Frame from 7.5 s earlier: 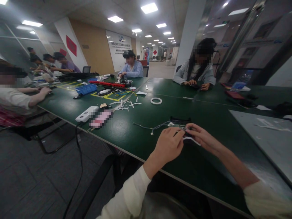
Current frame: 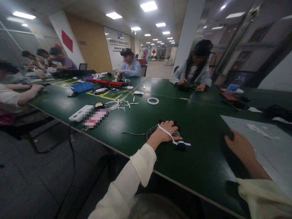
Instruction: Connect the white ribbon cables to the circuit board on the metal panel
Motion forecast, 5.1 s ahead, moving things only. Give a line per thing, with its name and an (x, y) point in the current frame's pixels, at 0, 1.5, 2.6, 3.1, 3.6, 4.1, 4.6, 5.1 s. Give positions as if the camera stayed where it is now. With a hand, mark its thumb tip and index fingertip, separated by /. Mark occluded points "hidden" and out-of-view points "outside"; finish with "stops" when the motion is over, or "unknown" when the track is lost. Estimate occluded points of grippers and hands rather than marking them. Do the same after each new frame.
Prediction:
circuit board in black bracket with wires: (176, 134) (173, 131) (175, 131) (175, 126) (181, 119) (174, 115) (192, 129) (203, 128)
gray metal panel: hidden (250, 150) (250, 150) (245, 150) (222, 151) (214, 146) (211, 144) (205, 142)
short white ribbon strip: (184, 143) (184, 143) (193, 128) (202, 131) (184, 140) (199, 145) (218, 130) (236, 132)
long white ribbon strip: (167, 133) (163, 127) (167, 130) (163, 127) (167, 116) (162, 113) (180, 124) (156, 120)
left hand: (183, 139)/(178, 130) (180, 135)/(173, 128) (182, 138)/(174, 129) (181, 132)/(176, 124) (186, 125)/(181, 116) (180, 120)/(175, 112) (195, 136)/(193, 125) (168, 120)/(166, 115)

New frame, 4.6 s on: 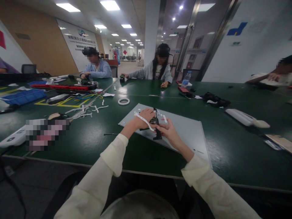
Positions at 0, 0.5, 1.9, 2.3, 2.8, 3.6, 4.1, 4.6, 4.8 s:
circuit board in black bracket with wires: (153, 122) (162, 119) (157, 129) (152, 128) (150, 127) stops
gray metal panel: (167, 131) (166, 131) (155, 136) (150, 133) (149, 133) stops
short white ribbon strip: (165, 119) (177, 117) (166, 124) (161, 122) (160, 121) (159, 120) (160, 120) (164, 118) (165, 117)
long white ribbon strip: (145, 120) (126, 121) (110, 137) (103, 145) (100, 148) (119, 150) (119, 149) (120, 152) (121, 146)
left hand: (157, 127)/(155, 119) (136, 118)/(135, 114) (121, 130)/(122, 126) (119, 141)/(118, 130) (116, 142)/(116, 133) (132, 143)/(134, 136) (132, 142)/(133, 134) (132, 142)/(134, 132) (134, 134)/(136, 127)
right hand: (157, 127)/(161, 121) (168, 123)/(174, 118) (163, 143)/(162, 130) (159, 141)/(158, 128) (158, 139)/(157, 126) (157, 138)/(156, 126) (156, 140)/(156, 125) (162, 130)/(160, 122) (169, 120)/(166, 122)

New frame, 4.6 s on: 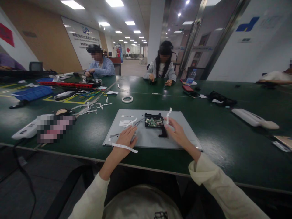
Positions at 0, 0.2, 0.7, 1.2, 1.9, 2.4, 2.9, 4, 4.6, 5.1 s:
short white ribbon strip: (168, 115) (170, 115) (165, 116) (164, 115) (163, 120) (163, 125) (163, 129) stops
long white ribbon strip: (125, 147) (125, 141) (154, 130) (152, 131) (146, 120) (150, 130) (150, 130) (152, 133) (150, 132) (163, 113)
left hand: (136, 138)/(138, 129) (138, 130)/(140, 123) (162, 126)/(164, 121) (158, 126)/(161, 122) (157, 114)/(155, 109) (160, 124)/(161, 121) (160, 127)/(160, 126) (160, 130)/(158, 127) (156, 129)/(155, 127) (145, 119)/(144, 119)
right hand: (166, 127)/(164, 119) (173, 117)/(170, 120) (168, 117)/(167, 120) (169, 118)/(168, 120) (165, 120)/(164, 125) (166, 123)/(171, 130) (166, 125)/(171, 133) (172, 129)/(175, 129) (159, 131)/(158, 135) (173, 118)/(172, 124)

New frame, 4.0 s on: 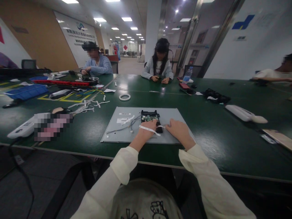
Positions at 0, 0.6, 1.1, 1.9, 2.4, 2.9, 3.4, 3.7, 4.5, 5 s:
long white ribbon strip: (149, 130) (147, 128) (159, 109) (158, 113) (158, 105) (155, 107) (158, 112) (157, 114) stops
left hand: (156, 126)/(155, 124) (152, 125)/(152, 123) (142, 116)/(141, 116) (152, 112)/(155, 107) (151, 107)/(150, 100) (150, 101)/(149, 101) (153, 104)/(153, 106) (153, 107)/(153, 109) (152, 108)/(154, 108) (154, 114)/(155, 113)
right hand: (168, 125)/(171, 126) (155, 127)/(155, 131) (168, 114)/(167, 120) (161, 114)/(159, 118) (163, 108)/(160, 112) (161, 111)/(159, 115) (164, 116)/(163, 121) (162, 117)/(163, 123) (162, 120)/(161, 118) (163, 121)/(158, 119)

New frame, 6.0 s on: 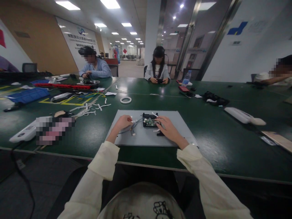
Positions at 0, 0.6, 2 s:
small white ribbon strip: (134, 121) (136, 119) (135, 115)
left hand: (131, 123)/(132, 122) (137, 119)/(136, 119) (134, 113)/(136, 111)
right hand: (158, 125)/(155, 120) (157, 121)/(153, 116) (141, 121)/(137, 113)

